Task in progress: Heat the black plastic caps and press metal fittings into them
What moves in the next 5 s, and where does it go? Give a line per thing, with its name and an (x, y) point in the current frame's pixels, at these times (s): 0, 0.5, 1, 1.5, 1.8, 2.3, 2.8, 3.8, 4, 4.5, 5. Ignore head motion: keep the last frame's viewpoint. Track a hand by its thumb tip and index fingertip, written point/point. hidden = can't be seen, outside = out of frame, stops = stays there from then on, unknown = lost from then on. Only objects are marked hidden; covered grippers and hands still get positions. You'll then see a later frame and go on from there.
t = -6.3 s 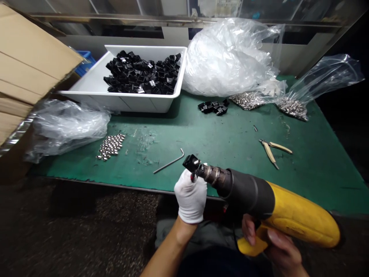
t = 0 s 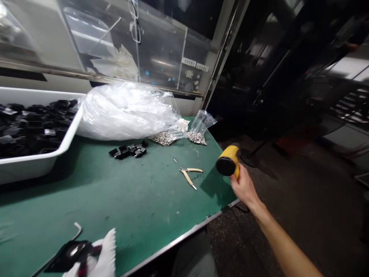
yellow and black heat gun: (229, 160) (220, 162) stops
red and black pliers: (117, 257) (124, 246) (136, 251) (140, 251) (141, 233) (149, 238) (150, 241) (149, 257) (151, 260) (154, 268) (154, 273)
metal hex key: (58, 254) (58, 254) (58, 254) (58, 254) (58, 254) (66, 253) (97, 271) (112, 275) outside (123, 275) (127, 272)
black plastic cap: (110, 242) (112, 232) (132, 226) (139, 224) (135, 210) (136, 221) (138, 230) (135, 244) (137, 247) (142, 252) (143, 253)
small silver metal fitting: (115, 238) (114, 230) (131, 224) (136, 223) (133, 211) (132, 223) (135, 232) (131, 248) (134, 252) (136, 259) (139, 257)
right hand: (232, 175)/(235, 166) (221, 173)/(227, 168) (135, 270)/(118, 261) (140, 260)/(125, 267) (145, 232)/(133, 241) (155, 238)/(137, 248) (156, 247)/(140, 261) (154, 262)/outside (155, 265)/outside outside outside

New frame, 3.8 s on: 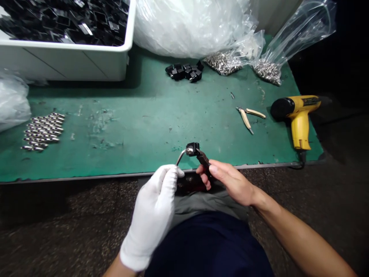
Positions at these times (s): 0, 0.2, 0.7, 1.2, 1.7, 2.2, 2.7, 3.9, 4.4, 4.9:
red and black pliers: (205, 163) (205, 166) (206, 172) (205, 175) (204, 175) (203, 176) (203, 177) (206, 172) stops
metal hex key: (178, 162) (180, 165) (184, 165) (186, 165) (186, 165) (186, 166) (186, 167) (186, 162) (190, 162) hidden
black plastic cap: (193, 149) (194, 153) (196, 158) (196, 159) (196, 159) (196, 159) (196, 160) (197, 155) stops
small silver metal fitting: (190, 151) (191, 155) (193, 160) (194, 160) (194, 159) (194, 160) (194, 161) (194, 157) (196, 160) hidden
left hand: (177, 173)/(181, 178) (178, 175)/(182, 185) (181, 172)/(182, 189) (182, 174)/(184, 189) (181, 175)/(187, 179) (183, 175)/(186, 185) (183, 176)/(186, 188) (183, 171)/(189, 173) (187, 168)/(190, 179) unknown
right hand: (210, 168)/(199, 175) (210, 170)/(200, 179) (205, 188)/(202, 188) (203, 193)/(201, 190) (200, 194)/(199, 189) (198, 195)/(198, 190) (197, 196)/(197, 191) (204, 184)/(202, 186) (214, 184)/(210, 184) (209, 183)/(203, 181)

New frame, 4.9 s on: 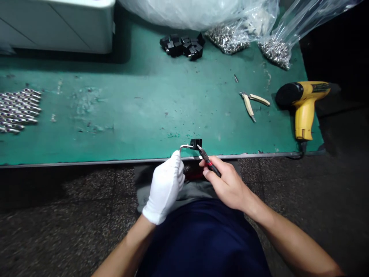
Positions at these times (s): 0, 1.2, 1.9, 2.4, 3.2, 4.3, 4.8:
red and black pliers: (208, 161) outside (153, 78) (181, 112) (185, 108) stops
metal hex key: hidden hidden outside outside (7, 136) (35, 133) (46, 134)
small silver metal fitting: hidden hidden hidden (31, 138) (41, 127) (56, 128) (58, 129)
right hand: (207, 171)/(201, 169) outside (158, 85)/(146, 70) (186, 117)/(177, 102) (187, 116)/(181, 98) stops

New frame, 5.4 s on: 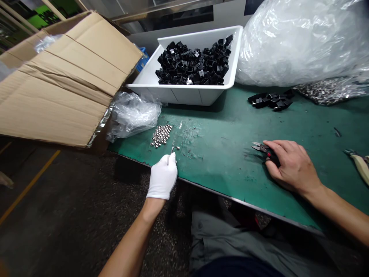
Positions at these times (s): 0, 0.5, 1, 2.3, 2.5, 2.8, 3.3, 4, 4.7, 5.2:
red and black pliers: (267, 152) (266, 152) (265, 152) (261, 152) (260, 150) (260, 151) (261, 151) (260, 151) (261, 149) (269, 141)
metal hex key: (172, 151) (157, 148) (153, 148) (160, 148) (158, 149) (155, 152) (154, 149) (148, 150) (149, 147) (196, 141)
left hand: (173, 155)/(174, 165) (160, 151)/(160, 161) (154, 151)/(159, 159) (169, 149)/(168, 151) unknown
right hand: (268, 158)/(264, 143) (268, 158)/(264, 143) (267, 158)/(263, 144) (266, 158)/(261, 144) (266, 158)/(262, 144) (266, 158)/(261, 144) (266, 158)/(261, 144) (266, 158)/(261, 144) (267, 159)/(260, 144) (271, 147)/(268, 133)

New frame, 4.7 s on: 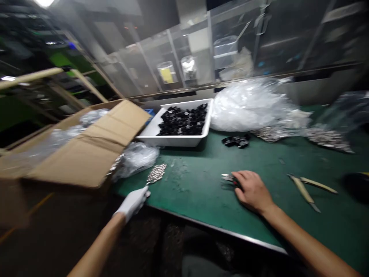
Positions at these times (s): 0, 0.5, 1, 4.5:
red and black pliers: (232, 179) (238, 172) (251, 146) (242, 204)
metal hex key: (148, 185) (186, 176) (187, 177) hidden
black plastic cap: hidden hidden (240, 143) (231, 199)
left hand: (150, 185)/(148, 197) (181, 186)/(187, 182) (181, 187)/(188, 180) unknown
right hand: (238, 187)/(231, 175) (240, 177)/(237, 166) (252, 151)/(256, 148) (243, 214)/(240, 217)

